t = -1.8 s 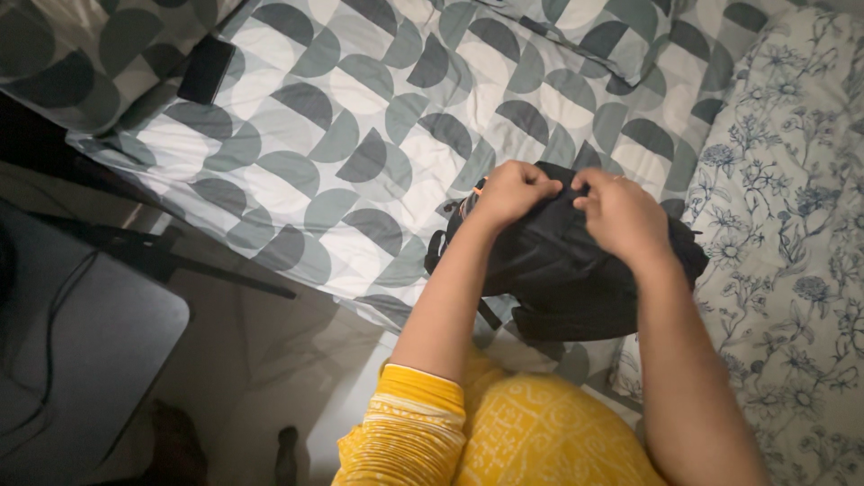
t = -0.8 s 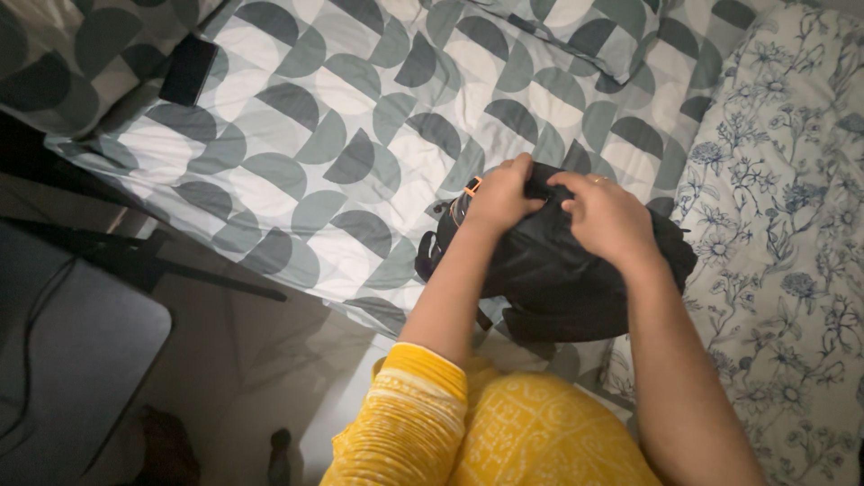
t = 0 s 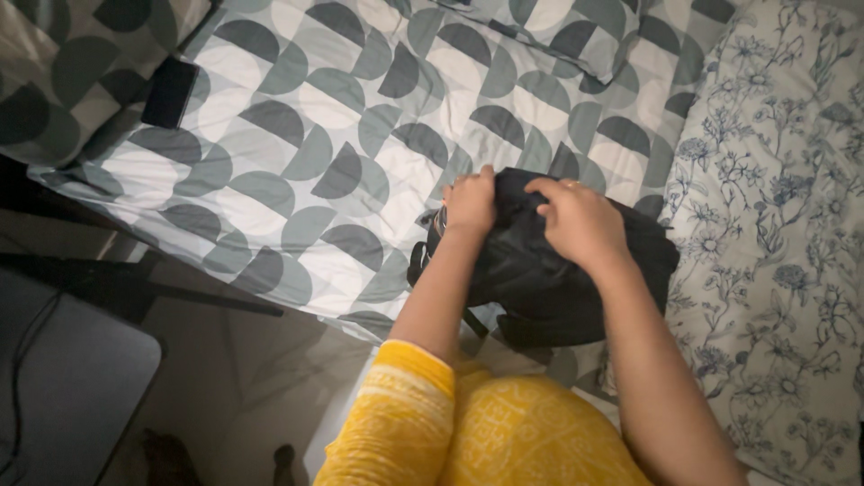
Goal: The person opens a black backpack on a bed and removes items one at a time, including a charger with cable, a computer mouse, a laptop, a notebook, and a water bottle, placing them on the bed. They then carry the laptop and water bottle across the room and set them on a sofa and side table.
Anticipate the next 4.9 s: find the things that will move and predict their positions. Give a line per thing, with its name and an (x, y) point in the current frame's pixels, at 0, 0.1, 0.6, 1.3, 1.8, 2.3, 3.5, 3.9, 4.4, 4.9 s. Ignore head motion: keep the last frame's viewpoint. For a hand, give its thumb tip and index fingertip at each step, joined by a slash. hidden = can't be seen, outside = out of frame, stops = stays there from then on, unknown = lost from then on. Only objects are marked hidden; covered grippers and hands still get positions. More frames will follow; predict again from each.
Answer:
black backpack: (544, 261) (545, 262) (547, 256) (548, 258) (546, 262) (549, 251) (569, 241) (589, 186) (643, 84) (578, 163)
left hand: (482, 193)/(487, 175) (484, 204)/(488, 191) (515, 207)/(512, 200) (491, 211)/(482, 211) (468, 220)/(457, 214) (493, 190)/(491, 185) (543, 242)/(530, 183) (606, 136)/(594, 87) (600, 94)/(610, 47) (498, 234)/(500, 222)
right hand: (545, 207)/(534, 189) (548, 206)/(538, 186) (550, 200)/(537, 181) (543, 207)/(530, 191) (536, 213)/(524, 195) (566, 180)/(565, 173) (598, 241)/(631, 213) (668, 124)/(700, 96) (680, 132)/(689, 103) (562, 267)/(564, 246)

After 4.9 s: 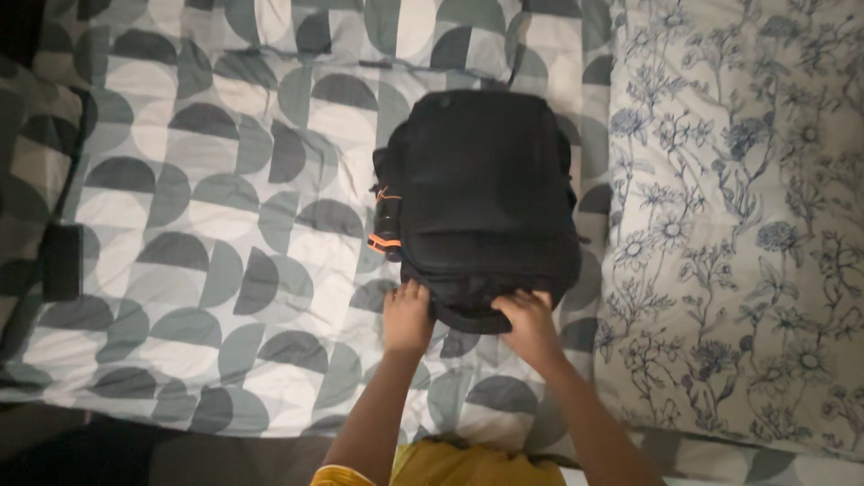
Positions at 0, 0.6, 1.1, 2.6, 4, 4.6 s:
black backpack: (485, 205) (480, 223) stops
left hand: (427, 306)/(424, 294) (443, 370)/(420, 327) (467, 406)/(450, 364) (558, 391)/(545, 340) (518, 381)/(507, 336) (513, 291)/(509, 252)
right hand: (502, 326)/(495, 305) (499, 371)/(485, 348) (508, 409)/(500, 373) (568, 400)/(622, 379) (536, 400)/(556, 361) (531, 309)/(538, 271)

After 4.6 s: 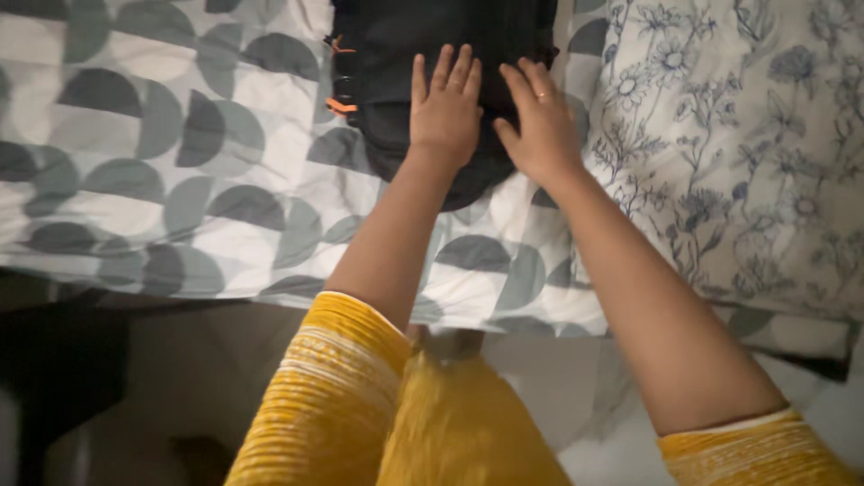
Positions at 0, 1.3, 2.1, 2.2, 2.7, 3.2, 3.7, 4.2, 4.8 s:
left hand: (479, 110)/(474, 58) (477, 68)/(481, 28) (481, 68)/(484, 29) (483, 68)/(485, 29) (487, 75)/(482, 29) (488, 81)/(480, 36) stops
right hand: (498, 124)/(505, 66) (477, 68)/(487, 26) (481, 70)/(489, 36) (483, 71)/(491, 39) (489, 75)/(491, 46) (493, 78)/(503, 52) (503, 72)/(510, 56) (498, 69)/(509, 59) (483, 71)/(495, 60)

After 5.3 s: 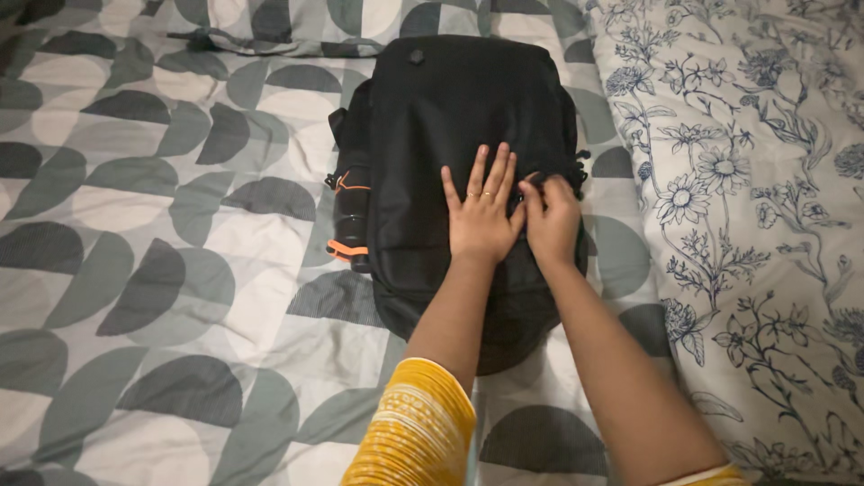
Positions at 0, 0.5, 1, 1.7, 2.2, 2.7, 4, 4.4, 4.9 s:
left hand: (527, 202)/(511, 152) (524, 205)/(511, 151) (530, 195)/(509, 146) (530, 198)/(511, 149) (531, 200)/(514, 151) (530, 204)/(510, 153) (465, 236)/(466, 234) (468, 223)/(464, 224) (476, 216)/(471, 213)
right hand: (523, 183)/(531, 184) (518, 195)/(524, 192) (533, 137)/(534, 140) (536, 25)/(539, 26) (546, 66)/(556, 78) (544, 197)/(570, 158) (531, 244)/(542, 245) (524, 238)/(533, 242) (457, 248)/(465, 250)

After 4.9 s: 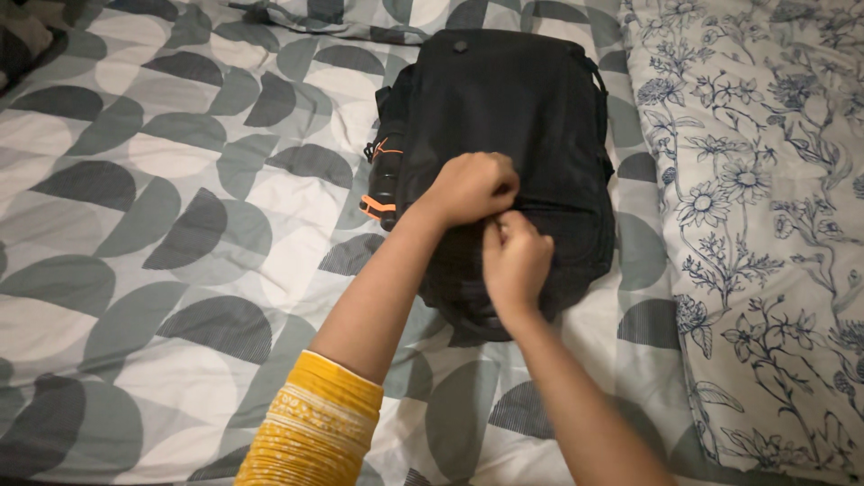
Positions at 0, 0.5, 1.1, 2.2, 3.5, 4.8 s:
left hand: (509, 194)/(505, 191) (514, 185)/(514, 181) (508, 195)/(510, 191) (585, 216)/(571, 183) (590, 262)/(581, 202) (514, 250)/(531, 238)
right hand: (490, 220)/(497, 223) (408, 225)/(416, 228) (444, 247)/(449, 248) (590, 177)/(595, 160) (607, 254)/(605, 242) (523, 291)/(526, 275)

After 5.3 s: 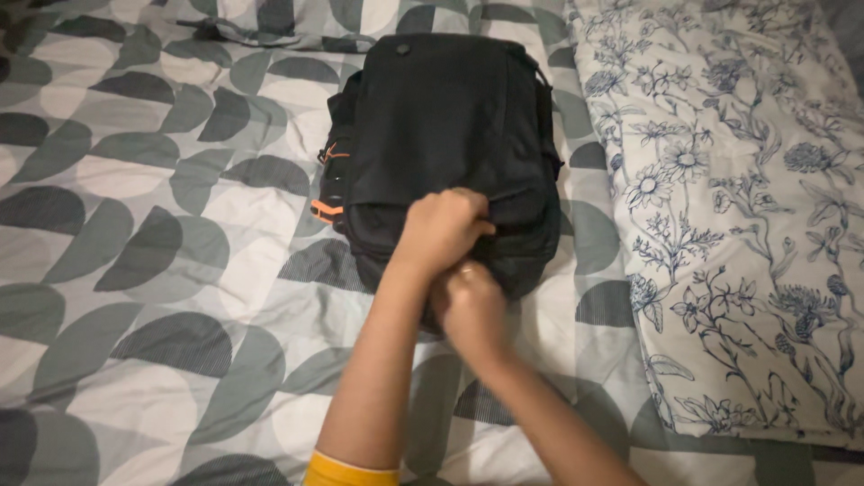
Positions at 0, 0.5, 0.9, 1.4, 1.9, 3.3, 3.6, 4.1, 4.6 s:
black charger with cable: hidden hidden hidden hidden hidden hidden hidden (475, 211) (506, 225)
left hand: (489, 228)/(478, 218) (455, 221)/(465, 203) (405, 214)/(395, 215) (408, 149)/(402, 160) (414, 92)/(414, 98) (433, 78)/(429, 86) (429, 82)/(427, 90) (439, 101)/(435, 90) (437, 109)/(431, 105)
right hand: (442, 284)/(449, 282) (364, 285)/(365, 267) (357, 275)/(360, 266) (329, 213)/(329, 204) (352, 148)/(355, 147) (471, 162)/(469, 146) (483, 217)/(460, 173) (461, 226)/(440, 188) (513, 229)/(488, 204)

